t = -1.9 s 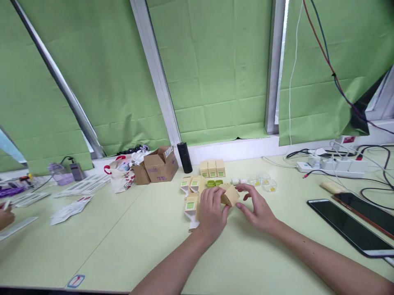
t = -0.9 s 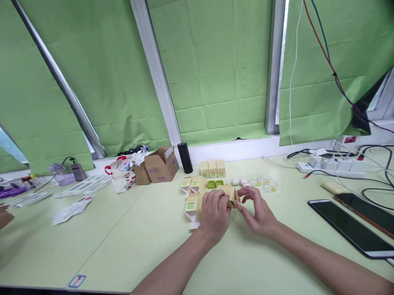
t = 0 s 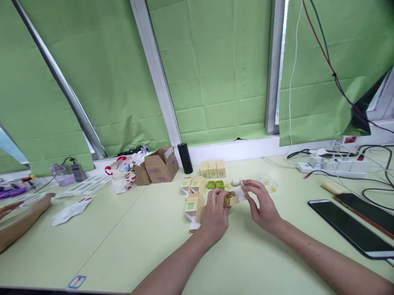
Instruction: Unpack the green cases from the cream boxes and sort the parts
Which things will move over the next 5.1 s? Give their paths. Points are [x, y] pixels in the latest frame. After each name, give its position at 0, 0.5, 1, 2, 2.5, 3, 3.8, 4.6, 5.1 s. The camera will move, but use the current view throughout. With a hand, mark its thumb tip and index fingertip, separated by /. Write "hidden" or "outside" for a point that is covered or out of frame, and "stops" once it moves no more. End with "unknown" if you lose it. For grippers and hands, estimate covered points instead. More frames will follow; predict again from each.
cream cardboard box with green label: [230, 197] [230, 199] [227, 198] [228, 199] [229, 199] [227, 197] [220, 190] [220, 188] [224, 191]
green plastic case base: hidden [228, 198] [228, 198] [232, 199] [234, 198] [239, 194] [243, 196] stops
clear plastic case cover: hidden hidden hidden hidden hidden [234, 195] [244, 203] [242, 206] hidden
left hand: [225, 207]/[229, 195] [226, 208]/[227, 188] [225, 206]/[224, 188] [229, 209]/[230, 190] [229, 208]/[230, 190] [226, 205]/[225, 187] [217, 190]/[209, 182] [214, 188]/[217, 186] [218, 189]/[220, 185]
right hand: [249, 197]/[243, 189] [253, 197]/[238, 189] [244, 201]/[237, 202] [239, 201]/[234, 198] [239, 197]/[241, 202] [246, 189]/[247, 195] [244, 190]/[244, 194] [243, 194]/[240, 191] [236, 201]/[233, 192]

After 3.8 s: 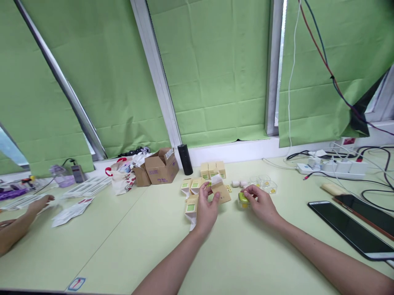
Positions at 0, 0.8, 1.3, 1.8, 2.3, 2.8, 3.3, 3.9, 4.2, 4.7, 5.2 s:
cream cardboard box with green label: [220, 191] [220, 189] [224, 193] [231, 196] [234, 190] stops
green plastic case base: [243, 197] [241, 201] [244, 200] [244, 206] stops
left hand: [217, 191]/[209, 183] [214, 189]/[217, 187] [218, 190]/[220, 187] [223, 193]/[223, 186] [231, 204]/[226, 186] [231, 205]/[225, 186] [229, 204]/[224, 186] [230, 205]/[225, 187] [230, 208]/[226, 187] [231, 204]/[226, 190] [226, 201]/[227, 190]
right hand: [244, 191]/[244, 196] [243, 196]/[240, 193] [236, 202]/[233, 194] [237, 200]/[233, 194] [240, 193]/[236, 189] [238, 194]/[236, 189] [236, 197]/[235, 191] [236, 197]/[235, 193] [237, 195]/[235, 192] [238, 195]/[235, 192] [239, 193]/[237, 190]

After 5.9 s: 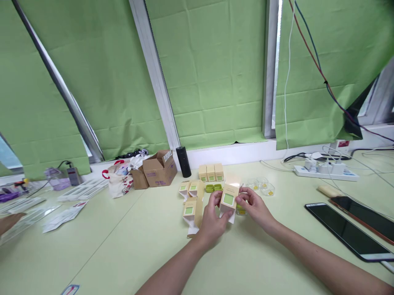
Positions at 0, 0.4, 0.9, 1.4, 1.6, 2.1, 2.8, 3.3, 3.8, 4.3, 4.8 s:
cream cardboard box with green label: [230, 197] [227, 193] [227, 197] [228, 197] [228, 197] [239, 209] [228, 194] [184, 182] [174, 213] [175, 212] [179, 213]
left hand: [233, 209]/[225, 194] [225, 199]/[220, 193] [223, 199]/[221, 191] [224, 201]/[227, 198] [223, 201]/[228, 198] [220, 207]/[230, 202] [219, 201]/[224, 197] [180, 186]/[175, 183] [171, 213]/[164, 211] [172, 213]/[166, 212] [178, 212]/[172, 211]
right hand: [237, 196]/[236, 193] [235, 198]/[235, 193] [236, 200]/[242, 208] [237, 199]/[241, 207] [236, 199]/[240, 207] [240, 206]/[240, 191] [241, 202]/[240, 190] [241, 200]/[239, 193] stops

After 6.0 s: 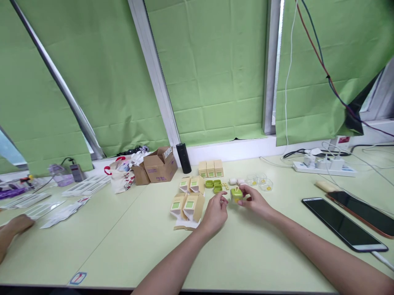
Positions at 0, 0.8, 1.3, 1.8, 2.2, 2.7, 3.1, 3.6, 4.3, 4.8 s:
green plastic case base: [236, 193] [236, 189] [231, 194] [229, 197] [228, 198] [228, 199] [227, 199] [218, 194] stops
clear plastic case cover: [237, 199] [241, 190] [236, 194] [234, 200] [232, 201] [232, 202] [233, 202] [236, 190] [257, 185] [259, 187]
left hand: [227, 203]/[228, 194] [226, 198]/[225, 192] [226, 194]/[224, 191] [224, 194]/[224, 195] [223, 195]/[224, 196] [223, 198]/[224, 199] [222, 198]/[224, 199] [215, 188]/[213, 194] [216, 190]/[215, 196] [218, 191]/[216, 197]
right hand: [239, 202]/[236, 193] [244, 189]/[237, 186] [235, 199]/[236, 183] [233, 206]/[233, 188] [230, 210]/[230, 191] [231, 207]/[230, 192] [232, 207]/[230, 193] [240, 195]/[238, 187] [262, 185]/[257, 188] [262, 186]/[258, 190]

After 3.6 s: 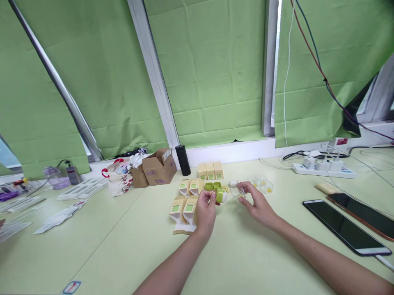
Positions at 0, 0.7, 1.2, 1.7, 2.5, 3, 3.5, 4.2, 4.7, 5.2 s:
green plastic case base: [219, 197] [219, 197] [220, 198] [220, 199] [224, 205] [227, 203] stops
clear plastic case cover: [237, 193] [258, 187] [260, 189] stops
small white rounded case: [225, 197] [224, 197] [225, 198] [226, 199] [228, 204] [232, 203] stops
left hand: [216, 191]/[214, 196] [217, 193]/[215, 198] [219, 193]/[216, 200] [220, 199]/[217, 201] [225, 203]/[224, 203] [222, 196]/[219, 197] [231, 204]/[229, 193] [231, 201]/[231, 195] [230, 200]/[233, 198] [230, 201]/[233, 198]
right hand: [241, 197]/[238, 189] [262, 187]/[257, 190] [263, 188]/[259, 192] [257, 187]/[248, 183] [239, 206]/[224, 200] [239, 205]/[228, 196] [238, 205]/[231, 196] [235, 207]/[229, 198] stops

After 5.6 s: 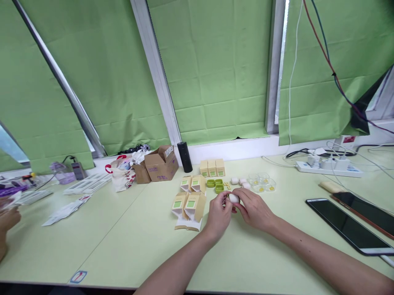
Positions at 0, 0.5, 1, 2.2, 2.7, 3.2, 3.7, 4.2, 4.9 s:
small white rounded case: [234, 198] [232, 200] [231, 197] [234, 198] [233, 198] [239, 192] [241, 187] [247, 182] [248, 179]
left hand: [231, 198]/[234, 194] [230, 208]/[232, 189] [225, 203]/[226, 195] [230, 199]/[231, 191] [228, 200]/[233, 194] [233, 204]/[229, 190] [232, 200]/[228, 190] [226, 194]/[221, 186] [226, 194]/[221, 187]
right hand: [236, 202]/[231, 196] [241, 202]/[227, 197] [234, 203]/[234, 194] [237, 202]/[229, 193] [236, 200]/[231, 197] [238, 196]/[236, 190] [245, 186]/[238, 185] [252, 180]/[243, 182] [243, 183]/[244, 175]

